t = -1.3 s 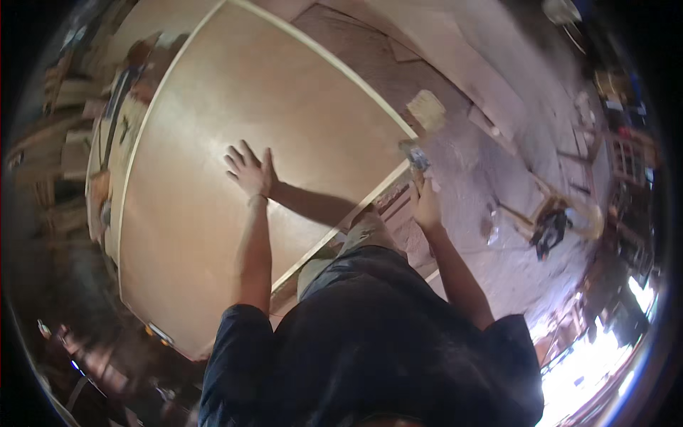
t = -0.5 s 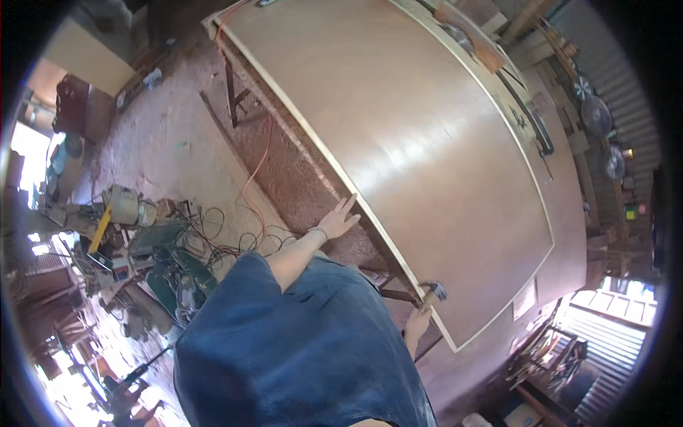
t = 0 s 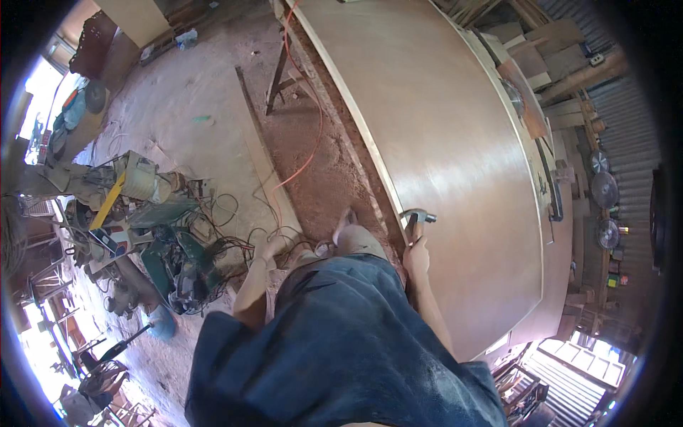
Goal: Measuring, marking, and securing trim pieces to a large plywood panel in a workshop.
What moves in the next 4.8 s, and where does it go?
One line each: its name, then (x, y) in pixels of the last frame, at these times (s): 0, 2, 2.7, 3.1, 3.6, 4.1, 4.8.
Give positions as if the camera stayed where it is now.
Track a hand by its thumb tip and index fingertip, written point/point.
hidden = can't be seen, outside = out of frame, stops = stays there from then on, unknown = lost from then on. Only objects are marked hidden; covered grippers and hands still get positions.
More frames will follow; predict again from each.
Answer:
claw hammer with wooden handle: (416, 235) (429, 165) stops
large plywood sheet: (454, 144) (454, 144) (369, 101) (369, 112) (383, 103) (418, 111) (416, 111)
left hand: (278, 234)/(278, 238) (289, 36)/(290, 52) (294, 39)/(307, 45) (295, 37)/(310, 42) (289, 23)/(310, 36) (295, 32)/(318, 42) (295, 30)/(319, 38)

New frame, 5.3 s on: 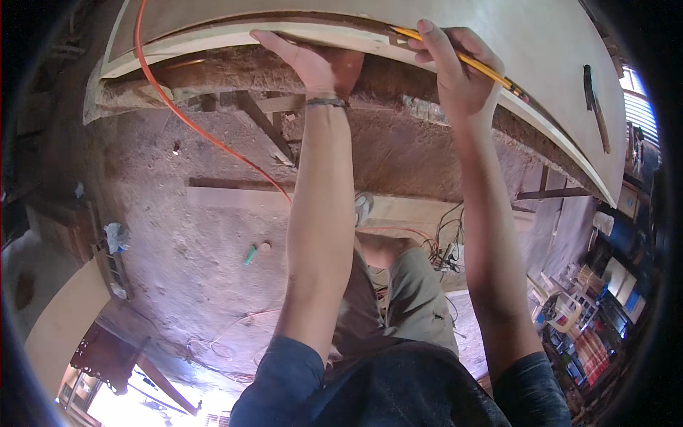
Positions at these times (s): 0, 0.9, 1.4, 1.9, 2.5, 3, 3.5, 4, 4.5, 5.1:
yellow pencil: (464, 59) (490, 124) (519, 145) (527, 124) (567, 156) (562, 151) (561, 150) (560, 152) (559, 151) (569, 174)
large plywood sheet: (512, 27) (412, 10) (455, 17) (489, 24) (505, 53) (506, 50) (506, 49) (505, 47) (506, 46) (532, 58)
left hand: (251, 39)/outside (246, 48)/(288, 21) (233, 67)/(257, 49) (459, 67)/(459, 75) (480, 61)/(480, 66) (475, 63)/(476, 63) (469, 62)/(471, 66) (464, 63)/(468, 66) (461, 65)/(462, 67) (433, 60)/(436, 67)
right hand: (430, 27)/(426, 37) (471, 88)/(457, 94) (519, 124)/(518, 113) (518, 113)/(519, 113) (570, 142)/(558, 147) (559, 135)/(552, 140) (560, 136)/(552, 140) (555, 137)/(553, 146) (554, 137)/(553, 148) (572, 162)/(571, 154)

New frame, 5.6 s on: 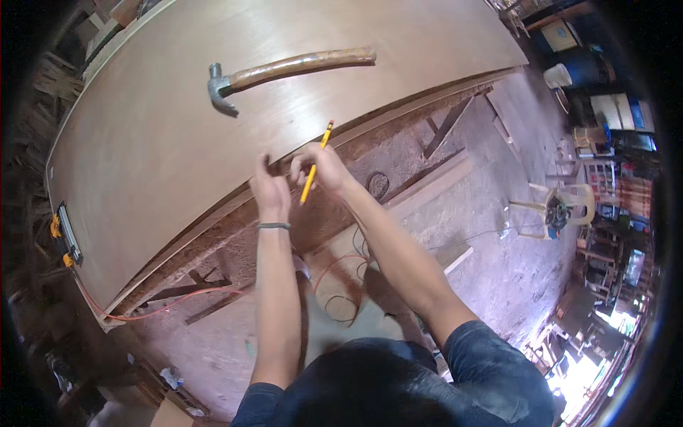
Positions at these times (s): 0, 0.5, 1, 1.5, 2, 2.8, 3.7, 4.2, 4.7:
yellow pencil: (316, 163) (413, 111) (413, 113) (415, 113) (414, 115) (428, 115) (493, 87) stops
large plywood sheet: (235, 91) (257, 102) (261, 110) (262, 111) (257, 111) (280, 71) (326, 65) stops
left hand: (266, 152)/(272, 148) (240, 166)/(244, 161) (243, 165)/(247, 162) (243, 166)/(246, 165) (242, 166)/(245, 165) (247, 166)/(250, 152) (352, 100)/(338, 95) stops
right hand: (313, 152)/(306, 167) (397, 103)/(398, 112) (397, 104)/(396, 113) (400, 101)/(399, 114) (402, 102)/(399, 115) (423, 104)/(426, 106) (483, 78)/(480, 85) stops

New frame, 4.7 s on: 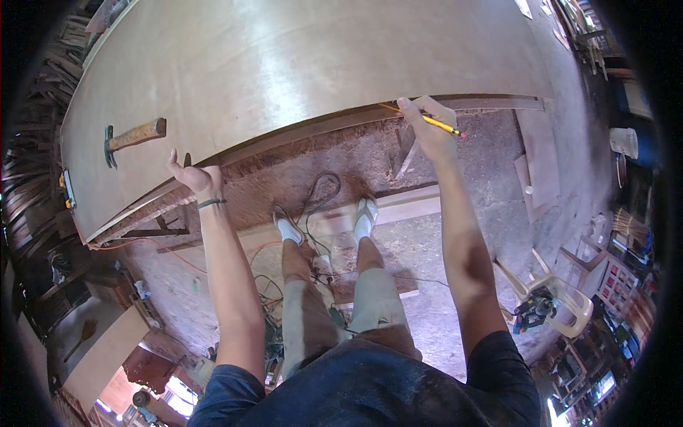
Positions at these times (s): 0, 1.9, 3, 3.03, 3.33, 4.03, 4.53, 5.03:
large plywood sheet: (229, 69) (255, 22) (255, 22) (255, 22) (255, 22) (255, 22) (255, 22) (276, 10)
left hand: (170, 151)/(180, 132) (275, 248)/(284, 254) (565, 108)/(558, 119) (566, 102)/(560, 113) (538, 39)/(540, 50) outside outside outside
right hand: (401, 100)/(405, 111) (459, 295)/(448, 295) (555, 248)/(543, 246) (562, 240)/(550, 239) (580, 176)/(572, 179) outside/(533, 3) unknown

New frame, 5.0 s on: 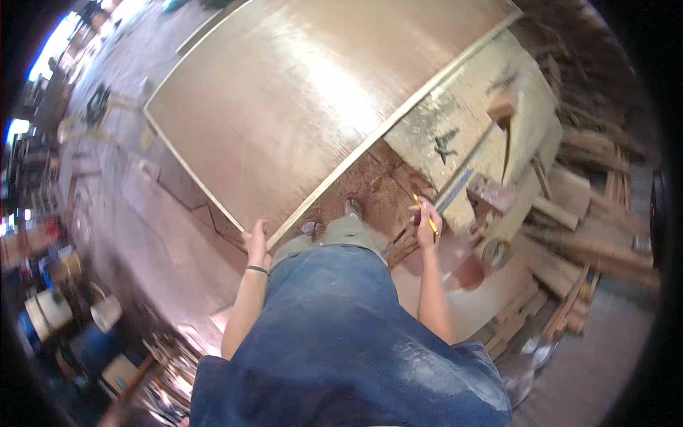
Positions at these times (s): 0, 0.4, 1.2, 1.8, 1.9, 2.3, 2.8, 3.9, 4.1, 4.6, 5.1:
yellow pencil: (427, 217) (403, 148) (377, 125) (378, 125) (377, 125) (377, 124) (377, 125) (389, 128) (377, 133) (403, 110) (450, 58)
large plywood sheet: (315, 80) (316, 90) (319, 105) (320, 103) (319, 103) (321, 102) (321, 100) (325, 93) (319, 84) (336, 64) (340, 52)
left hand: (256, 219)/(257, 223) (222, 237)/(226, 236) (210, 256)/(220, 248) (208, 259)/(217, 245) (208, 259)/(218, 245) (207, 261)/(216, 247) (207, 259)/(217, 246) (212, 257)/(219, 242) (245, 240)/(249, 224) (343, 125)/(341, 125) (331, 114)/(334, 116)
right hand: (421, 201)/(414, 196) (390, 142)/(391, 152) (368, 128)/(376, 132) (368, 128)/(374, 132) (367, 127)/(374, 132) (366, 128)/(375, 131) (367, 127)/(374, 131) (376, 126)/(381, 121) (369, 131)/(374, 124) (396, 115)/(395, 120) (440, 54)/(443, 60)

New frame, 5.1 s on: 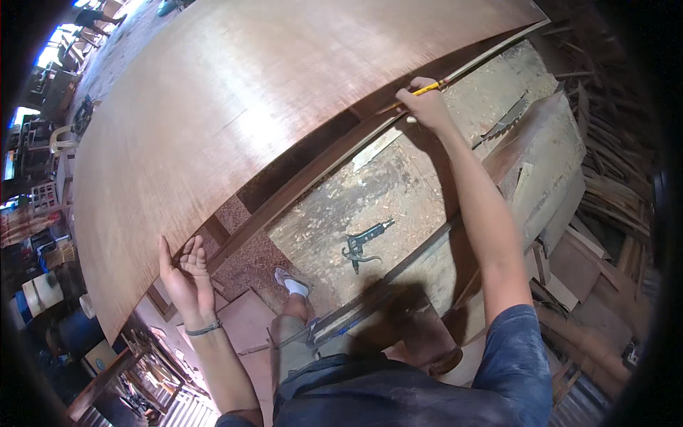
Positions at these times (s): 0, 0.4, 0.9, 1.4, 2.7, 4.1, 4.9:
yellow pencil: (416, 93) (410, 90) (409, 90) (408, 91) (415, 105) (280, 211) (269, 253)
large plywood sheet: (245, 96) (257, 93) (272, 90) (274, 89) (273, 101) (217, 125) (231, 91)
left hand: (159, 238)/(176, 229) (163, 240)/(182, 237) (170, 239)/(183, 236) (174, 238)/(187, 237) (185, 236)/(205, 233) (175, 269)/(192, 261) (152, 265)/(167, 261)
right hand: (397, 88)/(404, 96) (396, 95)/(405, 103) (395, 96)/(402, 104) (395, 95)/(400, 103) (400, 100)/(410, 110) (262, 204)/(276, 219) (258, 256)/(276, 270)

